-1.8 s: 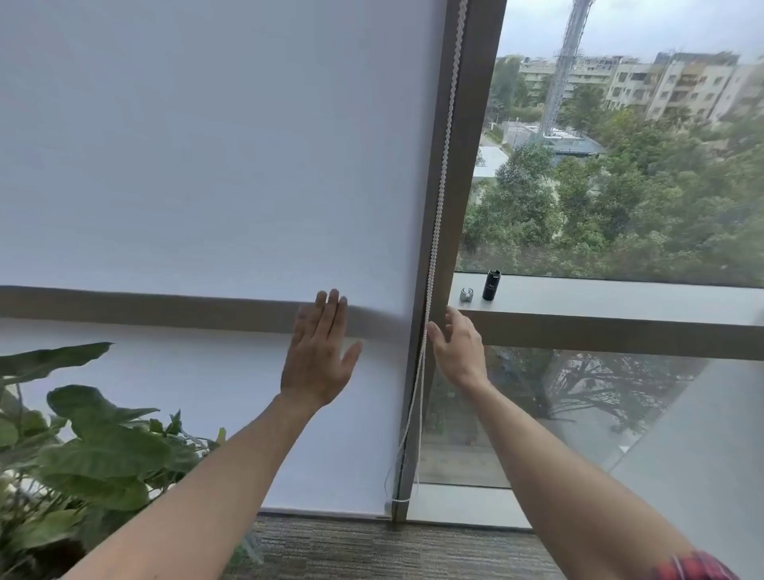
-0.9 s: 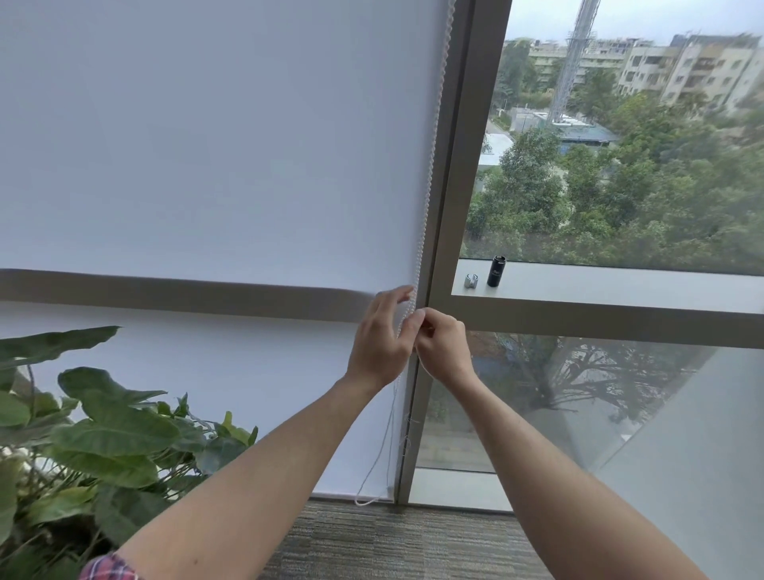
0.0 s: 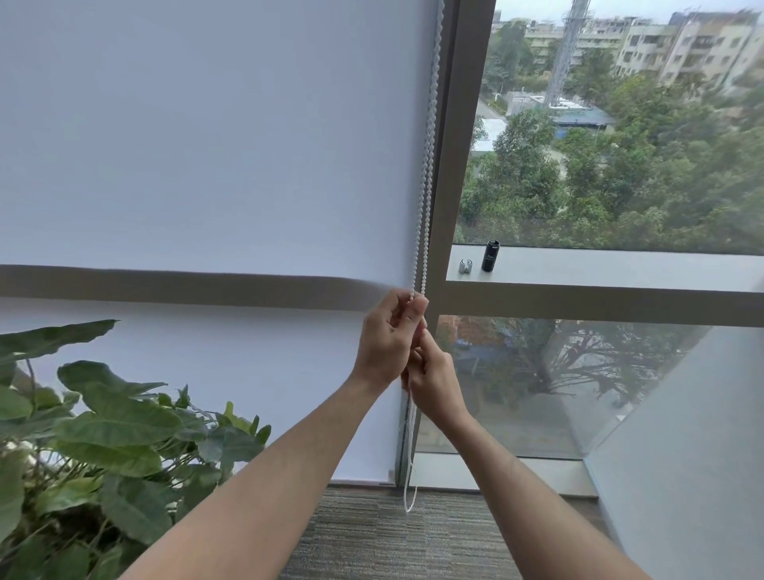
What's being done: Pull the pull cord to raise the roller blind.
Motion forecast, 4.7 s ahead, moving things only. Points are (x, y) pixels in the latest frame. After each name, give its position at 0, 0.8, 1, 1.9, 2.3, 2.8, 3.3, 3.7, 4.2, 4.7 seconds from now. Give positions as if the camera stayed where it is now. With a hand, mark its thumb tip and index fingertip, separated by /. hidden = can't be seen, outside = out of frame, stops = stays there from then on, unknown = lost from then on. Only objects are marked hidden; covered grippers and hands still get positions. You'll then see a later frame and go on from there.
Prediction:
white beaded pull cord: (419, 291) (417, 338) (421, 318) (430, 321) (417, 345) (428, 328) (425, 325) (424, 334) (428, 282) (419, 334)
white roller blind: (212, 233) (211, 251) (223, 251) (216, 256) (214, 249) (224, 262) (226, 250) (226, 250) (242, 233) (245, 230)
left hand: (417, 297)/(423, 306) (407, 381)/(418, 403) (408, 421)/(419, 442) (397, 438)/(412, 424) (411, 332)/(441, 340) (425, 330)/(438, 366) (417, 371)/(430, 400) (418, 368)/(431, 397) (419, 410)/(432, 433) (392, 322)/(424, 334)
right hand: (416, 357)/(400, 342) (427, 347)/(420, 323) (431, 268)/(392, 273) (429, 329)/(414, 366) (410, 402)/(404, 437) (432, 365)/(404, 397) (459, 244)/(395, 258) (448, 222)/(404, 239) (433, 282)/(419, 325) (418, 353)/(398, 383)

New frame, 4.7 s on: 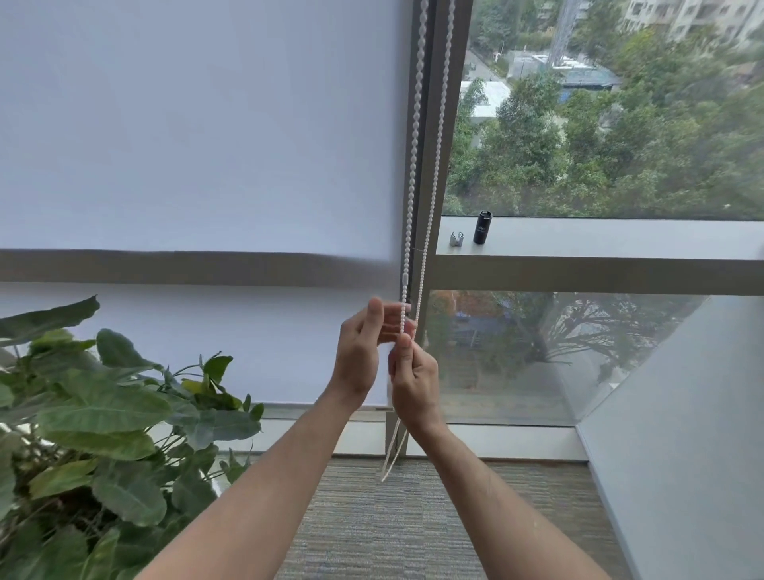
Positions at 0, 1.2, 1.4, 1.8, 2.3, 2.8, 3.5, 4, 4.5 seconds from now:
white beaded pull cord: (403, 311) (407, 274) (400, 325) (409, 220) (408, 284) (395, 268) (408, 281) (413, 227) (403, 242)
white roller blind: (201, 203) (191, 189) (198, 192) (201, 177) (201, 166) (201, 158) (199, 164) (200, 155) (190, 138)
left hand: (375, 299)/(409, 311) (397, 348)/(404, 372) (395, 366)/(404, 387) (392, 354)/(410, 363) (352, 323)/(370, 299) (393, 275)/(408, 298) (399, 348)/(409, 365) (395, 383)/(404, 404) (371, 293)/(399, 310)
right hand: (403, 330)/(383, 362) (425, 156)/(377, 184) (407, 203)/(390, 246) (409, 224)/(402, 268) (406, 304)/(397, 336) (392, 345)/(391, 372) (418, 207)/(368, 224) (408, 227)/(391, 267) (396, 247)/(382, 291)

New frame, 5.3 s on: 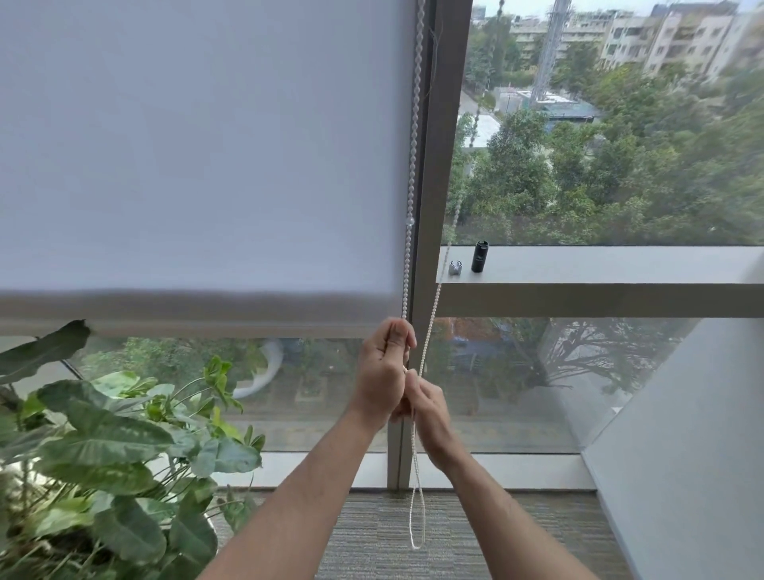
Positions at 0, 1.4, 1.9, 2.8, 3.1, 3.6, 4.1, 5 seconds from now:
white beaded pull cord: (405, 305) (434, 245) (421, 306) (402, 294) (393, 306) (407, 253) (412, 188) (425, 206)
white roller blind: (203, 169) (204, 145) (203, 127) (195, 95) (192, 73) (184, 14) outside outside
left hand: (403, 325)/(414, 347) (385, 356)/(407, 372) (407, 278)/(437, 290) (395, 336)/(407, 354) (392, 353)/(405, 366) (387, 188)/(418, 186) (409, 199)/(434, 220) (368, 241)/(408, 261)
right hand: (403, 369)/(386, 397) (427, 249)/(416, 282) (413, 354)/(407, 384) (412, 157)/(369, 187) (414, 187)/(394, 236) (404, 274)/(391, 315) (458, 202)/(410, 211) (464, 87)/(428, 141)

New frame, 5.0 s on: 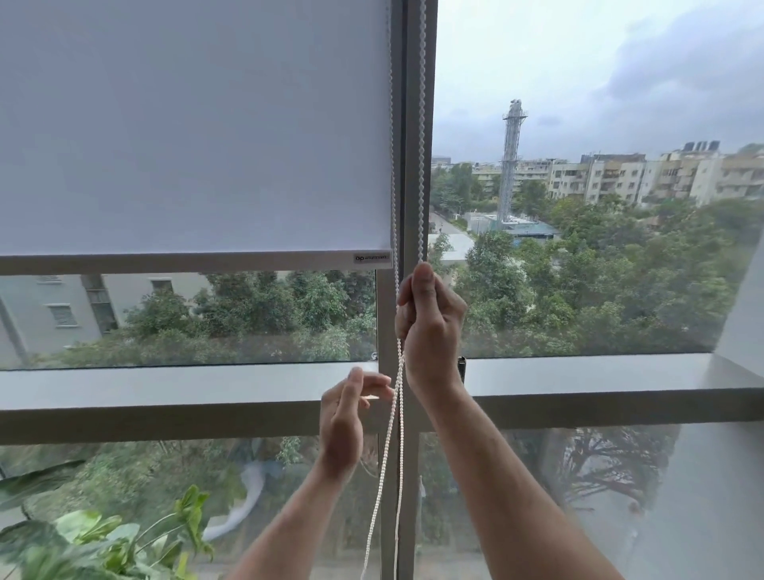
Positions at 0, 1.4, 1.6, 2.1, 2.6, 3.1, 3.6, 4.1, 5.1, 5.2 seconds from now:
white beaded pull cord: (400, 347) (397, 309) (390, 289) (401, 241) (391, 165) (373, 239) (390, 228) (389, 181) (394, 163) (398, 172)
white roller blind: (196, 135) (158, 42) (147, 17) outside outside outside outside outside outside outside
left hand: (357, 368)/(392, 384) (396, 327)/(416, 344) (395, 317)/(416, 348) (366, 202)/(405, 230) (384, 181)/(411, 199) (372, 269)/(394, 284) (366, 255)/(388, 279) (357, 93)/(398, 112) (392, 199)/(408, 227) (400, 201)/(413, 231)
right hand: (422, 267)/(400, 303) (400, 163)/(387, 217) (416, 170)/(401, 226) (401, 258)/(375, 308) (387, 314)/(368, 357) (398, 159)/(357, 178) (398, 103)/(390, 152) (385, 226)/(380, 275) outside/(373, 9) outside/(370, 7)

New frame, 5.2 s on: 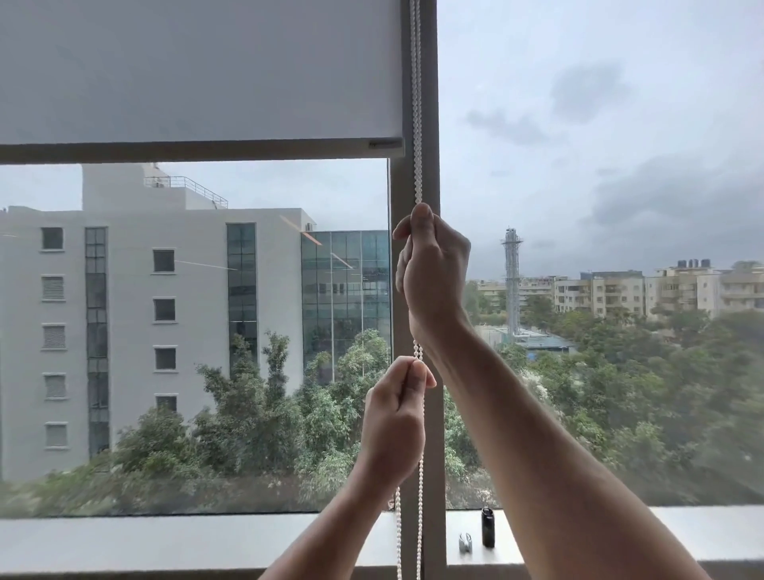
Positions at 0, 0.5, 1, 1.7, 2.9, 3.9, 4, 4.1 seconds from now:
white beaded pull cord: (417, 347) (415, 283) (413, 323) (410, 265) (404, 95) (429, 153) (429, 167) (425, 161)
white roller blind: (201, 80) (221, 62) (203, 31) outside outside outside outside outside
left hand: (418, 366)/(431, 395) (369, 265)/(407, 276) (402, 224)/(428, 241) (412, 288)/(430, 320) (392, 117)/(424, 127) (382, 185)/(409, 225) (389, 146)/(410, 179) (406, 115)/(415, 138)
right hand: (425, 208)/(394, 239) (415, 297)/(391, 326) (438, 301)/(388, 321) (413, 156)/(387, 169) (456, 155)/(419, 174) (433, 175)/(410, 194) (430, 189)/(410, 210) (427, 186)/(404, 209)

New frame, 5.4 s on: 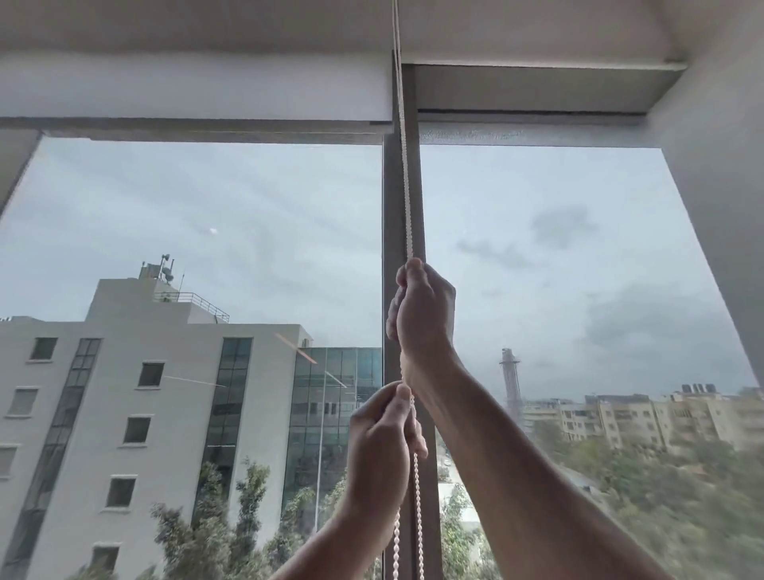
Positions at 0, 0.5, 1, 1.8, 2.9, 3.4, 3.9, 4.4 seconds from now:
white beaded pull cord: (409, 254) (406, 310) (401, 235) (405, 331) (402, 207) (412, 293) (413, 243) (420, 383)
white roller blind: (196, 66) (199, 51) (181, 12) (161, 1) outside outside outside hidden
left hand: (403, 390)/(425, 426) (387, 250)/(408, 268) (397, 260)/(418, 266) (404, 351)/(418, 393) (403, 218)/(424, 250) (418, 314)/(437, 358) (414, 361)/(424, 397) (421, 485)/(437, 513)
right hand: (409, 268)/(393, 293) (407, 336)/(396, 371) (421, 315)/(367, 351) (412, 234)/(404, 258) (448, 262)/(410, 291) (423, 196)/(394, 215) (412, 265)/(386, 261) (420, 412)/(414, 397)

